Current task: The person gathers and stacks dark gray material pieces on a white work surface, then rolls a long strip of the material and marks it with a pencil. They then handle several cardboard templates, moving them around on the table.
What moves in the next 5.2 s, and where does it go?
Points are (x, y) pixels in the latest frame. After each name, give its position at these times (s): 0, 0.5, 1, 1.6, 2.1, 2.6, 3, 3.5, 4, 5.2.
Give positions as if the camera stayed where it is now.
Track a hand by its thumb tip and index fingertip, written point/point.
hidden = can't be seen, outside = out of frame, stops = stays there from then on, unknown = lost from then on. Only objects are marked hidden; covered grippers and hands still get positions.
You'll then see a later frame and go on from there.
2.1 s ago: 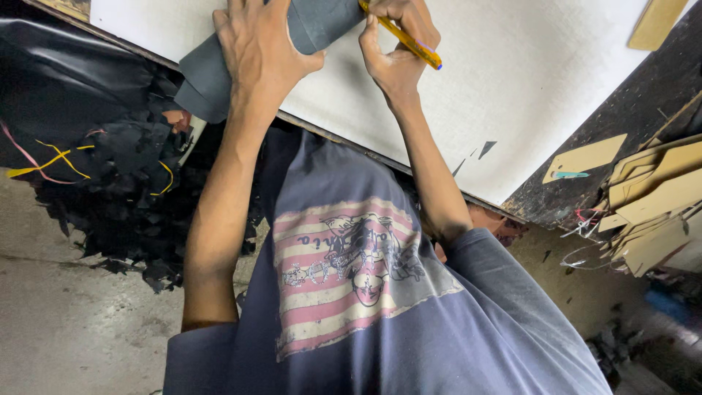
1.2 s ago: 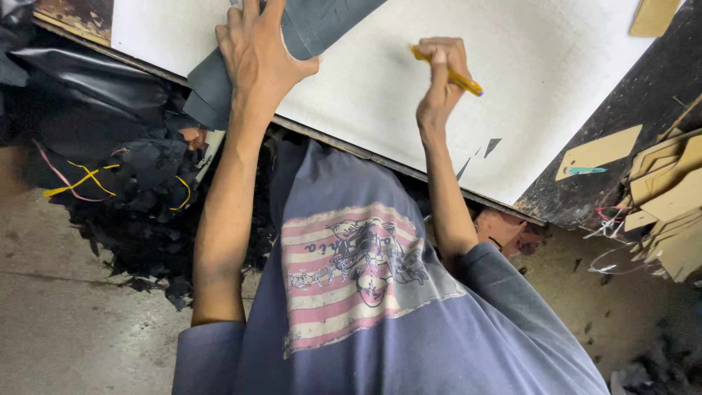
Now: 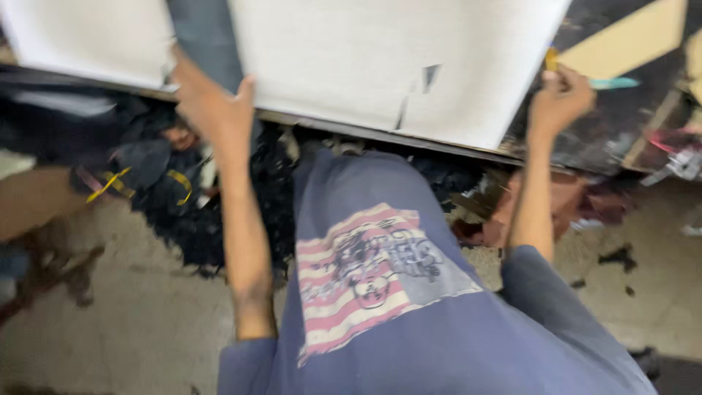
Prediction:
dark gray material roll: (214, 55) (148, 129) (77, 209) (122, 281) (90, 280) (66, 253) (85, 250) (121, 267) (73, 257) (34, 178)
yellow and pink strings: (110, 184) (110, 184) (110, 184) (110, 184) (140, 166) (218, 224) (167, 180) (214, 188) (273, 170) (95, 107)

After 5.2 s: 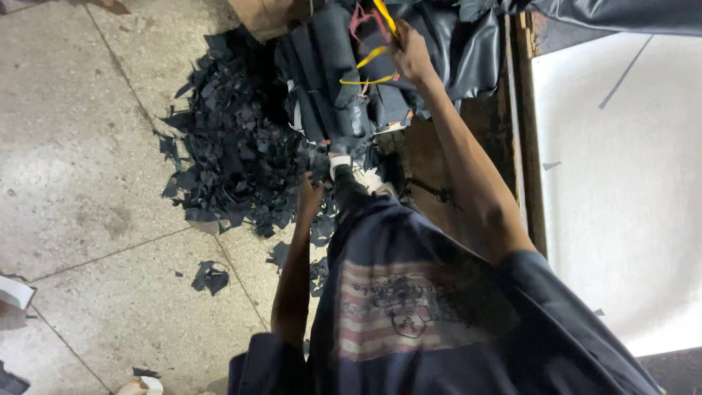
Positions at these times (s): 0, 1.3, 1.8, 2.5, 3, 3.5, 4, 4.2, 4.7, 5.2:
yellow and pink strings: (373, 38) (352, 66) stops
wide rectangular cardboard template: hidden outside outside outside outside (424, 43) (468, 170) (530, 208) (583, 239) (537, 142)
long curved cardboard strip template: hidden outside outside outside outside (352, 107) (398, 198) (441, 195) (516, 174) (506, 78)
small rounded cardboard template: hidden hidden outside outside outside (361, 8) (433, 138) (494, 160) (588, 191) (658, 117)
large olive sleeve template: hidden outside outside outside (389, 4) (405, 128) (457, 143) (502, 174) (557, 205) (538, 115)
small olive angular template: hidden hidden outside outside outside outside (357, 70) (474, 62) (598, 120) (655, 40)
large tan taped cardboard template: hidden outside outside outside outside outside outside outside (666, 122) (690, 97)
left hand: (325, 175)/(312, 164) outside outside outside (283, 24)/(293, 13) (297, 199)/(297, 192) (308, 252)/(310, 234) (335, 210)/(341, 198) (459, 128)/(468, 116) outside
right hand: (389, 35)/(389, 28) outside outside outside (424, 27)/(418, 12) (396, 74)/(387, 61) (428, 156)/(424, 144) (448, 213)/(445, 202) (504, 176)/(506, 166) (446, 217)/(435, 208)

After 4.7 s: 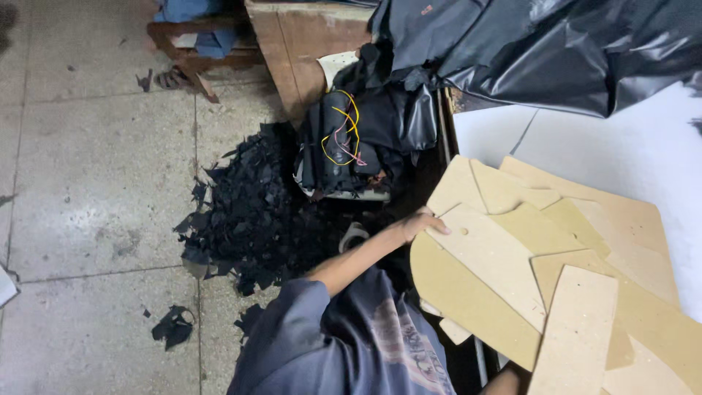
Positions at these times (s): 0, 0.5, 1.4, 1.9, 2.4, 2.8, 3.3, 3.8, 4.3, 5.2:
teal utility knife: hidden outside outside outside outside outside outside outside (601, 377) (564, 374)
short rectangular cardboard template: hidden outside outside outside outside outside outside outside (608, 379) (582, 390)
wide rectangular cardboard template: (576, 335) (510, 241) (547, 292) (692, 391) (562, 246) (540, 231) (588, 274) (563, 256) (549, 263) (580, 288)
long curved cardboard strip template: (505, 269) (486, 195) (518, 242) (590, 149) (541, 241) (533, 238) (660, 270) (623, 238) (626, 232) (696, 291)
small rounded cardboard template: (565, 285) (523, 204) (567, 246) stops
large olive sleeve template: (559, 302) (508, 219) (567, 282) stops
small olive angular template: (573, 223) (562, 162) (645, 227) stops
notched pale cardboard template: hidden (459, 95) (531, 132) stops
large tan taped cardboard template: (620, 225) (612, 171) (599, 85) stops
left hand: (445, 229)/(455, 219) (439, 135)/(450, 115) (501, 178)/(508, 166) (516, 135)/(495, 121) (439, 304)/(453, 271) (465, 261)/(463, 233) (567, 291)/(568, 229) (551, 271)/(540, 209) (542, 271)/(536, 217) (584, 314)/(589, 258)
right hand: (499, 272)/(502, 263) (449, 309)/(439, 300) (501, 303)/(501, 297) (640, 392)/(632, 371) (494, 241)/(515, 228) (498, 269)/(517, 254) outside (553, 373)/(561, 389) (551, 345)/(587, 367) (533, 350)/(534, 351)

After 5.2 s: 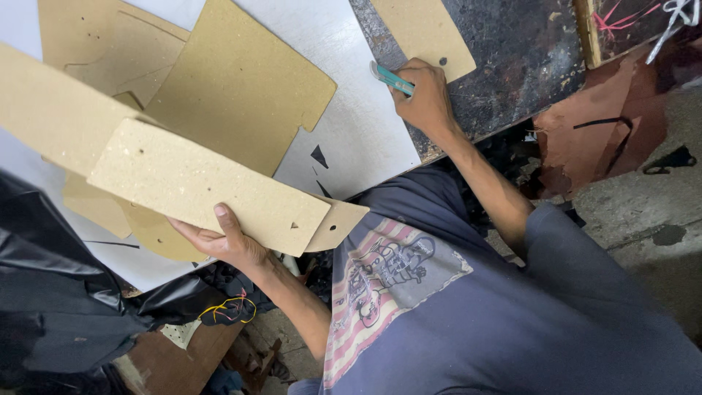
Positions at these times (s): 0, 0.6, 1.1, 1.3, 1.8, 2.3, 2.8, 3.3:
teal utility knife: (393, 79) (545, 36) (541, 13) outside (258, 106) (302, 83) stops
short rectangular cardboard template: (423, 31) outside (391, 20) (365, 32) (391, 26) stops
wide rectangular cardboard template: (208, 187) (464, 32) hidden hidden hidden hidden hidden hidden
long curved cardboard strip template: (99, 132) (479, 41) (485, 20) (455, 25) (421, 135) stops
small rounded cardboard template: (163, 229) (163, 229) (163, 229) (163, 229) (152, 260) (146, 260) (174, 173) outside
large olive sleeve template: (230, 110) (230, 110) (230, 110) (230, 110) (230, 110) (230, 110) (230, 110) (241, 153)
left hand: (220, 203)/(165, 201) (453, 17)/outside (437, 64)/(444, 37) (417, 72)/(429, 47) (222, 247)/(207, 241) (238, 238)/(201, 239) (214, 270)/(192, 271) (217, 264)/(202, 265)
right hand: (393, 86)/(393, 84) (522, 60)/(517, 36) (517, 38)/outside (518, 12)/outside (308, 112)/(282, 71) (194, 206)/(182, 185) (249, 129)/(251, 122) outside

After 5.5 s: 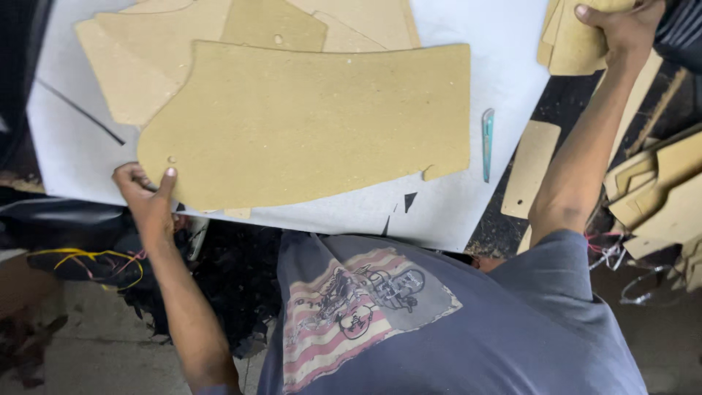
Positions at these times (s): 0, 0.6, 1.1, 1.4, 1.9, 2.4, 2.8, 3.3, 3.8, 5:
small rounded cardboard template: (587, 35) (537, 52) hidden hidden hidden hidden hidden hidden hidden hidden
large olive sleeve template: (313, 121) (288, 85) (498, 33) stops
small olive angular template: (274, 24) (274, 24) (274, 24) (274, 24) (264, 134) hidden hidden hidden hidden hidden
small cardboard template labeled belt: hidden (212, 182) (212, 182) (212, 182) (210, 217) (31, 191) (72, 146) outside (72, 190) hidden
notched pale cardboard template: (121, 77) (121, 77) (121, 77) (121, 77) (121, 77) (121, 77) (121, 77) (221, 88) hidden hidden
large rectangular cardboard template: hidden (74, 250) (74, 250) (74, 250) (74, 250) (74, 250) (74, 250) (74, 250) (74, 250) (119, 34)
left hand: (173, 169)/(142, 165) (55, 165)/(39, 150) (243, 174)/(237, 159) (273, 163)/(259, 147) (278, 185)/(283, 164) (131, 136)/(136, 123) (148, 86)/(150, 72) (106, 149)/(107, 131) (166, 130)/(169, 121) outside
right hand: outside (364, 86)/(382, 58) (449, 36)/(436, 18) (339, 142)/(343, 123) (298, 152)/(305, 140) unknown

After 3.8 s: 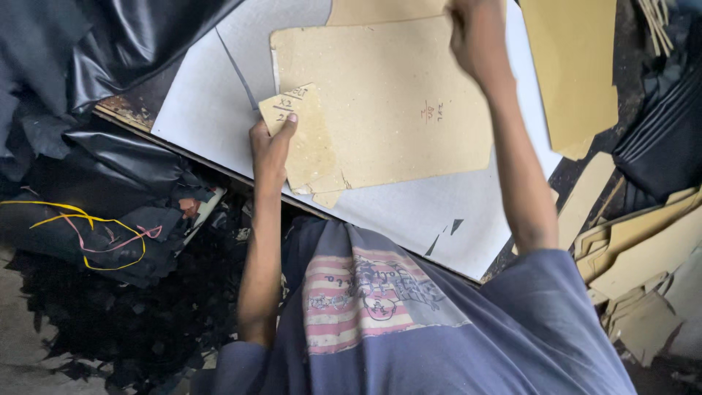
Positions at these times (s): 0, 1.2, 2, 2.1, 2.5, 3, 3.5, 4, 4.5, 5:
small cardboard template labeled belt: (302, 137) hidden (381, 178) (369, 171) (353, 170) (358, 181) (380, 189) (433, 187) (560, 191) (595, 179)
large rectangular cardboard template: (378, 104) (325, 22) hidden hidden hidden hidden hidden hidden hidden hidden
narrow cardboard tab templates: hidden (377, 136) (337, 104) (304, 93) (275, 108) (299, 107) (330, 111) (372, 117) (377, 141) (401, 133)
pale cardboard yoke template: hidden (389, 101) (457, 107) (490, 113) (391, 101) (408, 100) (558, 102) hidden hidden hidden
large tan taped cardboard template: (384, 11) (384, 11) (384, 11) (384, 11) (384, 11) (426, 116) (559, 121) hidden hidden hidden
left hand: (299, 119)/(298, 112) outside (331, 166)/(325, 156) (316, 157)/(293, 135) (304, 159)/(296, 146) (305, 164)/(306, 146) (329, 171)/(301, 135) (357, 169)/(359, 154) (378, 172)/(367, 149) (392, 152)/(383, 123)
right hand: (453, 17)/(451, 14) (411, 185)/(419, 169) (486, 151)/(477, 155) (513, 155)/(504, 158) (430, 162)/(442, 158) (448, 140)/(443, 139) (532, 113)/(527, 103) (378, 192)/(381, 171) (509, 191)/(516, 182) (541, 194)/(549, 185)

